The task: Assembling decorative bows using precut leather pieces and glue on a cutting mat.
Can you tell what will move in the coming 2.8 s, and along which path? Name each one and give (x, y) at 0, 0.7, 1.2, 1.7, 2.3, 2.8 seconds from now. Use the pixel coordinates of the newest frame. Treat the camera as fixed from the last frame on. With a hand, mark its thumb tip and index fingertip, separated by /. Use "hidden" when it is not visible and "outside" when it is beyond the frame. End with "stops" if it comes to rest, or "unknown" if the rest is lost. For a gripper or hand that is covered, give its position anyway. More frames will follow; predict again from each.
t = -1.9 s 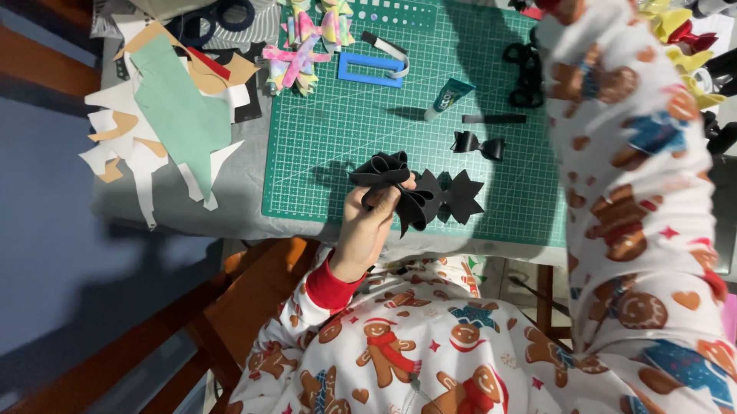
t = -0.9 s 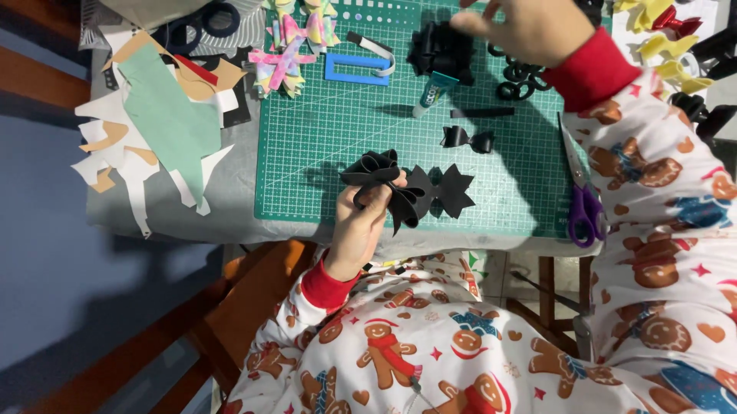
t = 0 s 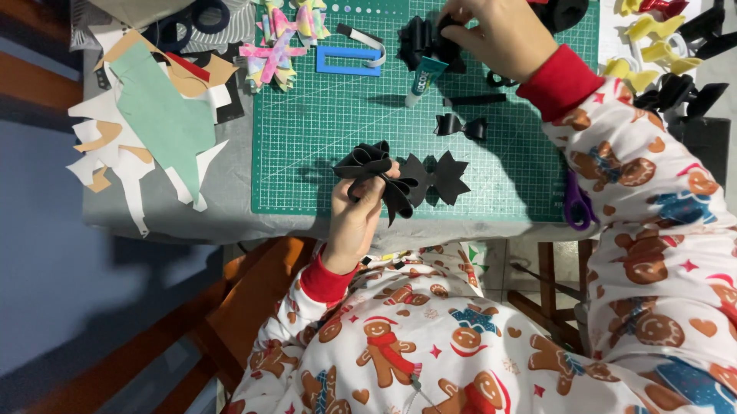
small black leather bow: (451, 25) (477, 99) (464, 114) stops
right hand: (449, 32)/(451, 16) (502, 106)/(503, 83) (487, 110)/(486, 106) (471, 56)/(477, 38) (469, 73)/(473, 57) (487, 74)/(487, 66)

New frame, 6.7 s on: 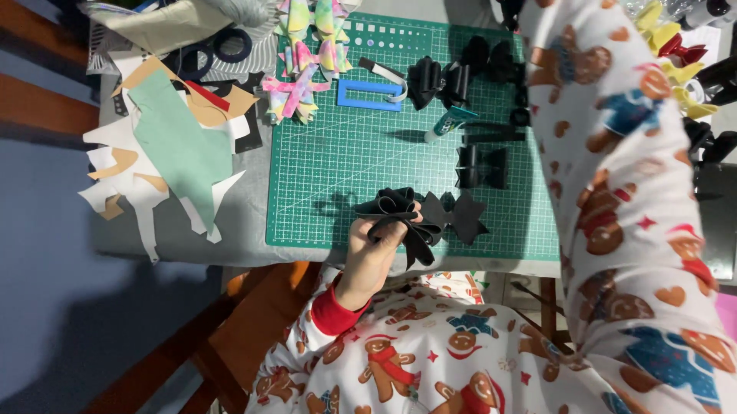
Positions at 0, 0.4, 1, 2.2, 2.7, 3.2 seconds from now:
large black looped bow with hair tie: (401, 222) (396, 220) (390, 216) (383, 225) stops
medium glossy black bow: hidden hidden (451, 184) (376, 175) stops
left hand: (401, 227)/(409, 209) (397, 223)/(406, 209) (391, 221)/(401, 210) (382, 229)/(393, 214) stops

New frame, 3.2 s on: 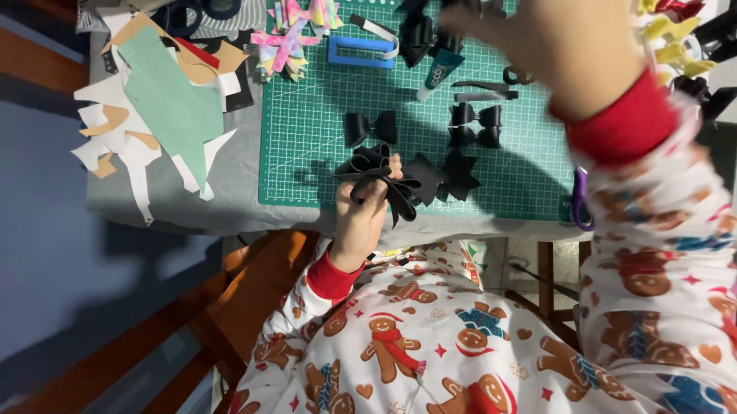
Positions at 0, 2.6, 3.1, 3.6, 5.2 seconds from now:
medium black bow with tails: (455, 21) (352, 84) stops
large black layered bow: hidden (526, 44) (500, 56) stops
right hand: (446, 65)/(474, 26) (525, 16)/(550, 19) unknown

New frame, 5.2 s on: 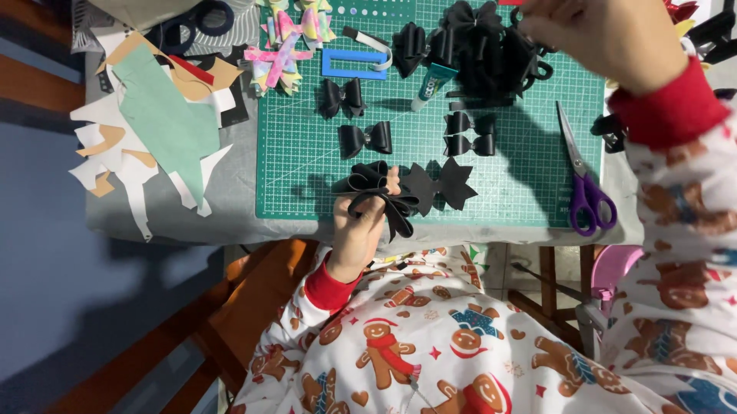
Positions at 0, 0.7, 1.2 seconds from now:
large black looped bow with hair tie: (379, 195) (390, 201) (398, 218)
left hand: (376, 201)/(389, 189) (385, 203)/(396, 193) (398, 220)/(410, 209)

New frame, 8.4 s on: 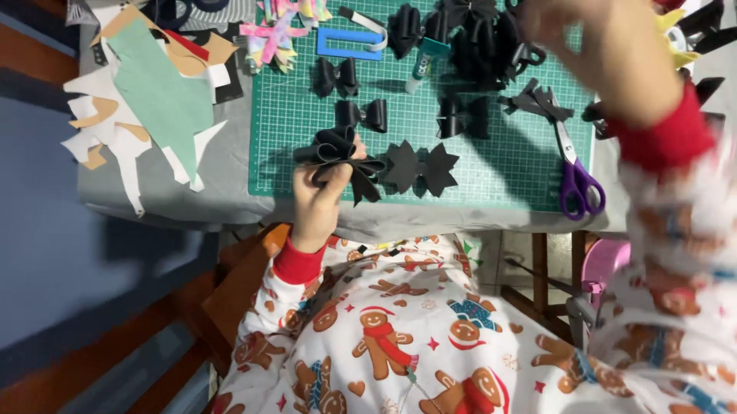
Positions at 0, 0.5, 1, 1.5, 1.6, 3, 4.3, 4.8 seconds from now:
large black looped bow with hair tie: (341, 161) (395, 190) (402, 187) (417, 183) (419, 183) (445, 195) (720, 113) hidden
left hand: (349, 166)/(356, 147) (398, 196)/(410, 181) (405, 190)/(414, 176) (420, 201)/(424, 181) (420, 203)/(424, 180) (426, 206)/(433, 187) (428, 235)/(431, 194) (373, 233)/(362, 209)
right hand: (540, 60)/(537, 54) (498, 171)/(512, 161) (410, 224)/(438, 169) (433, 202)/(457, 176) (434, 203)/(458, 176) (464, 207)/(470, 214) (699, 155)/(718, 142) unknown

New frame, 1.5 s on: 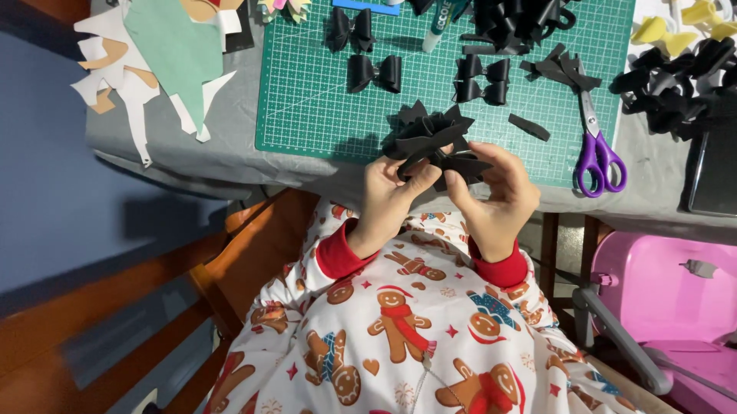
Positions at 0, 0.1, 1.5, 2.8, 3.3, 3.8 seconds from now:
large black looped bow with hair tie: (435, 149) (437, 150) (465, 163) outside hidden hidden
left hand: (436, 168)/(442, 148) (437, 170)/(443, 146) (444, 172)/(453, 154) (443, 204)/(451, 160) (384, 199)/(375, 172) (398, 183)/(391, 160)
right hand: (450, 172)/(479, 144) (451, 172)/(480, 144) (482, 179)/(489, 186) (735, 142)/outside unknown

